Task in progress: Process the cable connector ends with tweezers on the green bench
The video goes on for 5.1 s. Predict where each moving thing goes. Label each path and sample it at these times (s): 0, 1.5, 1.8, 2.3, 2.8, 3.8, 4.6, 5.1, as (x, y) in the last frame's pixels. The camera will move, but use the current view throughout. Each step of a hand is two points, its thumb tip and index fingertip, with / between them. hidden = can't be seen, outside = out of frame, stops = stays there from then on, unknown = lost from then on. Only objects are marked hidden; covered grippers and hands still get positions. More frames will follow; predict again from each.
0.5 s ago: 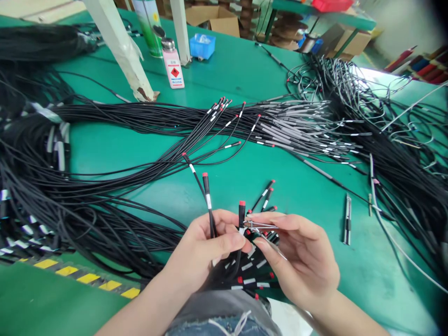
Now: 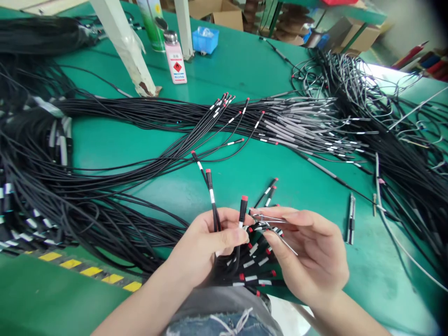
metal nail clipper: (269, 224) (292, 200) (283, 219) (324, 205) (271, 231) (268, 233) (297, 213) (262, 239)
black cable with red cap: (211, 191) (248, 202) (264, 209) (243, 214) (249, 218) (246, 220) (270, 230) hidden
black cable with red cap: (199, 165) (227, 161) (240, 159) (193, 158) (205, 161) (213, 166) (241, 166) (251, 218)
left hand: (255, 230)/(248, 223) (264, 227)/(269, 251) (245, 213)/(259, 240) (253, 221)/(251, 217) (257, 231)/(253, 225) (260, 236)/(241, 233) (253, 224)/(262, 243) (259, 225)/(258, 215)
right hand: (268, 235)/(288, 219) (278, 210)/(266, 214) (262, 223)/(261, 239) (324, 198)/(313, 177) (265, 244)/(292, 231) (263, 243)/(286, 233) (280, 218)/(280, 196) (249, 250)/(266, 271)

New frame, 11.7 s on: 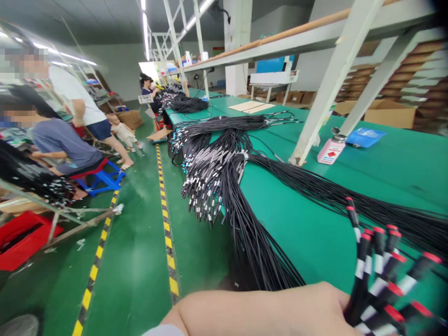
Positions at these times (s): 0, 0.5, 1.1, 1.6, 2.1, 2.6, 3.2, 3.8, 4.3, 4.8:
bunch of red-capped black cables: hidden (336, 268) (342, 271) (344, 269) (346, 268) (353, 275) (353, 275) (358, 282) (370, 291) (354, 278)

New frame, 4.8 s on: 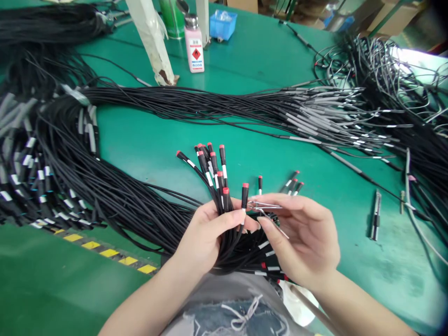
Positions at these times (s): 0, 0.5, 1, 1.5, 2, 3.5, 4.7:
right hand: (266, 221)/(282, 200) (262, 222)/(265, 212) (259, 227)/(269, 212) (256, 226)/(259, 215) (266, 218)/(272, 197) (260, 228)/(276, 214) (258, 223)/(270, 211)

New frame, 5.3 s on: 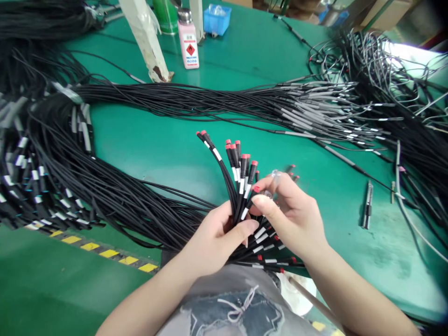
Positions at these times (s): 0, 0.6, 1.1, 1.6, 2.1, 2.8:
metal nail clipper: (270, 187) (271, 191) (257, 205) (254, 205) (254, 209) (274, 195)
bunch of red-capped black cables: (238, 187) (229, 187) (224, 184) (222, 183) (218, 184) (216, 184)
left hand: (259, 217)/(259, 213) (251, 212)/(250, 208) (244, 207)/(242, 209) (246, 206)/(243, 201) (247, 207)/(242, 199) (239, 199)/(242, 202)
right hand: (255, 192)/(254, 195) (265, 194)/(264, 174) (257, 218)/(270, 200) (256, 214)/(263, 208) (252, 222)/(262, 209) (265, 202)/(271, 184)

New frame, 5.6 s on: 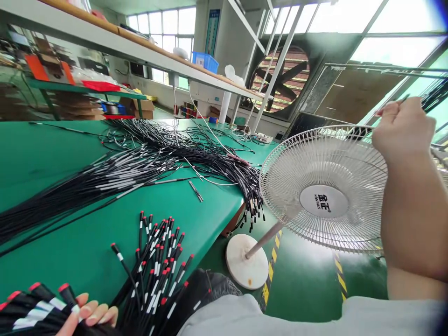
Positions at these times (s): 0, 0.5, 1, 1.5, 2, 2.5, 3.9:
metal nail clipper: (392, 105) (347, 136) (252, 188) (104, 267) (102, 285) (106, 286) (101, 251)
bunch of red-capped black cables: hidden hidden (59, 310) (39, 326) (43, 323) (45, 322) (70, 297)
white pedestal fan: (324, 200) (311, 207) (204, 276) stops
right hand: (382, 113)/(376, 114) (332, 141)/(333, 142) unknown

